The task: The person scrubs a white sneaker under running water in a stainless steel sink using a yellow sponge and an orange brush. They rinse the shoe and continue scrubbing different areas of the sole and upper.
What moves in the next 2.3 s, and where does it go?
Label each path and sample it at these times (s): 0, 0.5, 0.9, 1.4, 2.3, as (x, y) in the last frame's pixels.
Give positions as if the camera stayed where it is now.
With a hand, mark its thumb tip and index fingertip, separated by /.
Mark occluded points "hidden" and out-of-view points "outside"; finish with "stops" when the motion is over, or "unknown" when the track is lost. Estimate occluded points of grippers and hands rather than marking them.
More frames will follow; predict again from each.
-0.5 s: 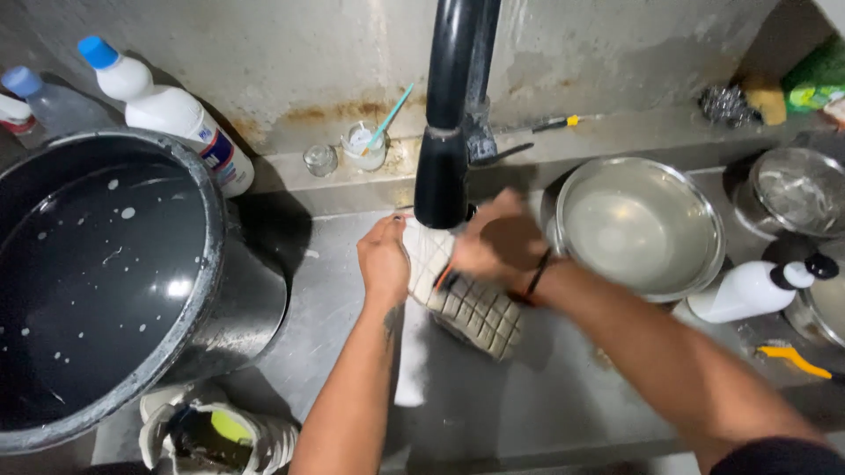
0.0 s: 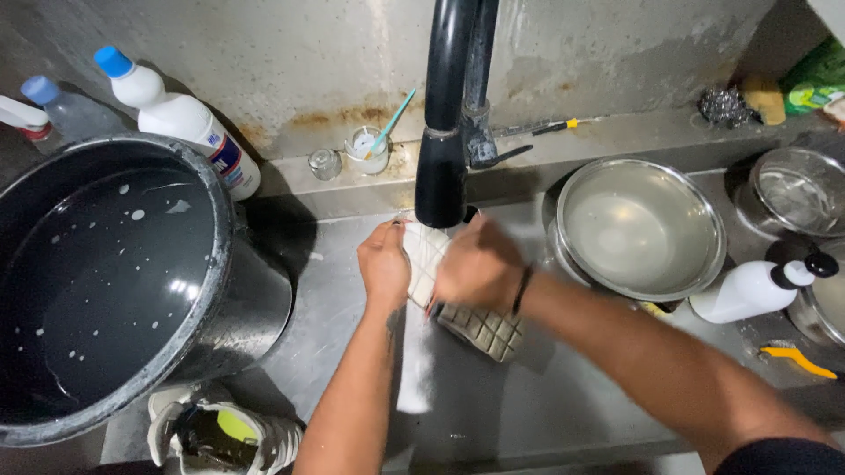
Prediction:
white sneaker with grid-patterned sole: (458, 293) (436, 268) (423, 278) (438, 294) (434, 368)
small orange and black brush: (434, 305) (476, 235) (467, 254) (471, 271) (454, 332)
left hand: (400, 228)/(413, 226) (386, 229)/(378, 226) (398, 233)/(398, 243) (427, 234)/(415, 245) (425, 289)/(427, 281)
right hand: (453, 229)/(468, 236) (471, 257)/(487, 259) (463, 271)/(477, 277) (474, 289)/(469, 298) (466, 297)/(488, 322)

